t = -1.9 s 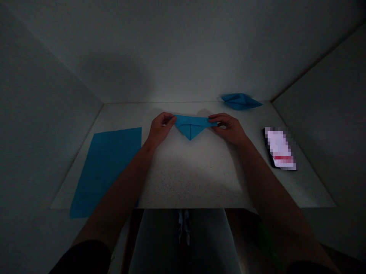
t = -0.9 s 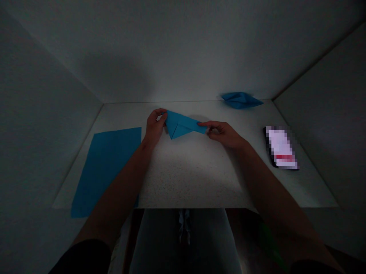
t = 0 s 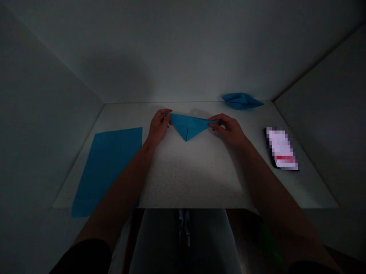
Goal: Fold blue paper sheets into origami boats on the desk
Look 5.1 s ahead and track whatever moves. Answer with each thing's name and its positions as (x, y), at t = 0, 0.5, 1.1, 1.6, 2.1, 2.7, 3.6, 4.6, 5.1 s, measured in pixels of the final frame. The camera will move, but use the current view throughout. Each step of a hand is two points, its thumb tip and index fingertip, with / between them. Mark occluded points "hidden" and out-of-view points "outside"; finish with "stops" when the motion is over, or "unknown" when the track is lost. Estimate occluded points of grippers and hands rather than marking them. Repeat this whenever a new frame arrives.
folded blue paper boat: (188, 126) (190, 132) (193, 133) (191, 130) (194, 123) (193, 122) (194, 119) (194, 123) (198, 120)
left hand: (172, 113)/(171, 111) (177, 118)/(184, 112) (189, 126)/(188, 117) (187, 124)/(179, 116) (185, 124)/(184, 121) (186, 127)/(185, 120) (182, 123)/(185, 118) (185, 123)/(182, 115) (184, 121)/(187, 117)
right hand: (209, 125)/(208, 121) (201, 131)/(202, 118) (197, 130)/(201, 117) (204, 124)/(203, 119) (205, 124)/(206, 117) (206, 129)/(202, 122) (208, 122)/(206, 122) (206, 124)/(207, 116) (217, 113)/(212, 111)

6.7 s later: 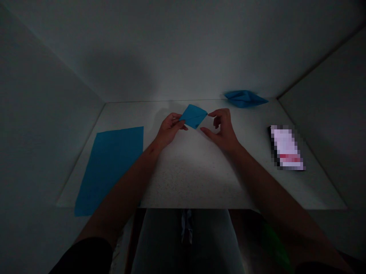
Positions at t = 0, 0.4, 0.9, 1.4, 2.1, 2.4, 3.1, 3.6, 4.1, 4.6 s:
folded blue paper boat: (194, 116) (199, 125) (196, 130) (196, 114) (195, 125) (194, 123) (194, 120) (201, 121) (247, 106) (252, 112)
left hand: (187, 121)/(182, 120) (193, 129)/(189, 126) (190, 122)/(186, 125) (174, 111)/(173, 114) (185, 117)/(185, 120) (173, 111)/(179, 122) (176, 111)/(179, 115) (185, 124)/(184, 115) (186, 123)/(186, 119) (164, 129)/(164, 123)
right hand: (200, 130)/(205, 117) (201, 129)/(207, 131) (204, 126)/(206, 133) (219, 112)/(216, 121) (205, 124)/(207, 125) (213, 116)/(208, 127) (209, 125)/(208, 116) (216, 122)/(213, 118) (253, 112)/(257, 107) (212, 123)/(211, 122)

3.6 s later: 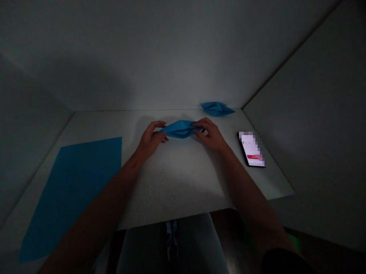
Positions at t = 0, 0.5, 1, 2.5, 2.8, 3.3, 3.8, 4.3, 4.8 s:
folded blue paper boat: (180, 129) (219, 116) (223, 120) stops
blue paper sheet: (77, 190) (77, 190) (77, 190) (179, 151) (175, 146) (173, 138) (176, 143) (175, 146) (175, 146)
left hand: (165, 133)/(164, 124) (167, 132)/(167, 128) (144, 138)/(144, 132) (170, 158)/(171, 138) (165, 140)/(163, 139) (157, 132)/(152, 127) (170, 151)/(169, 136) (172, 152)/(161, 126) (164, 143)/(152, 130)
right hand: (195, 130)/(192, 126) (224, 120)/(227, 116) (192, 131)/(191, 130) (186, 151)/(183, 137) (189, 139)/(191, 138) (191, 131)/(195, 129) (189, 135)/(191, 122) (184, 143)/(181, 139) (183, 146)/(178, 138)

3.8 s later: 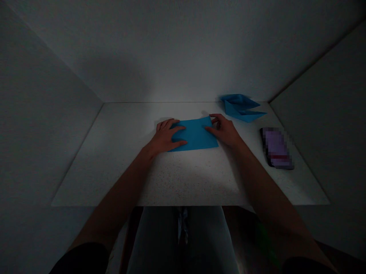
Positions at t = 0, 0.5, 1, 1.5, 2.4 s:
left hand: (186, 143)/(185, 128) (187, 144)/(177, 118) (180, 135)/(169, 121) (190, 144)/(190, 133) (186, 151)/(193, 139)
right hand: (205, 128)/(208, 116) (200, 135)/(197, 132) (198, 139)/(193, 131) (198, 139)/(193, 131) (200, 155)/(193, 137)

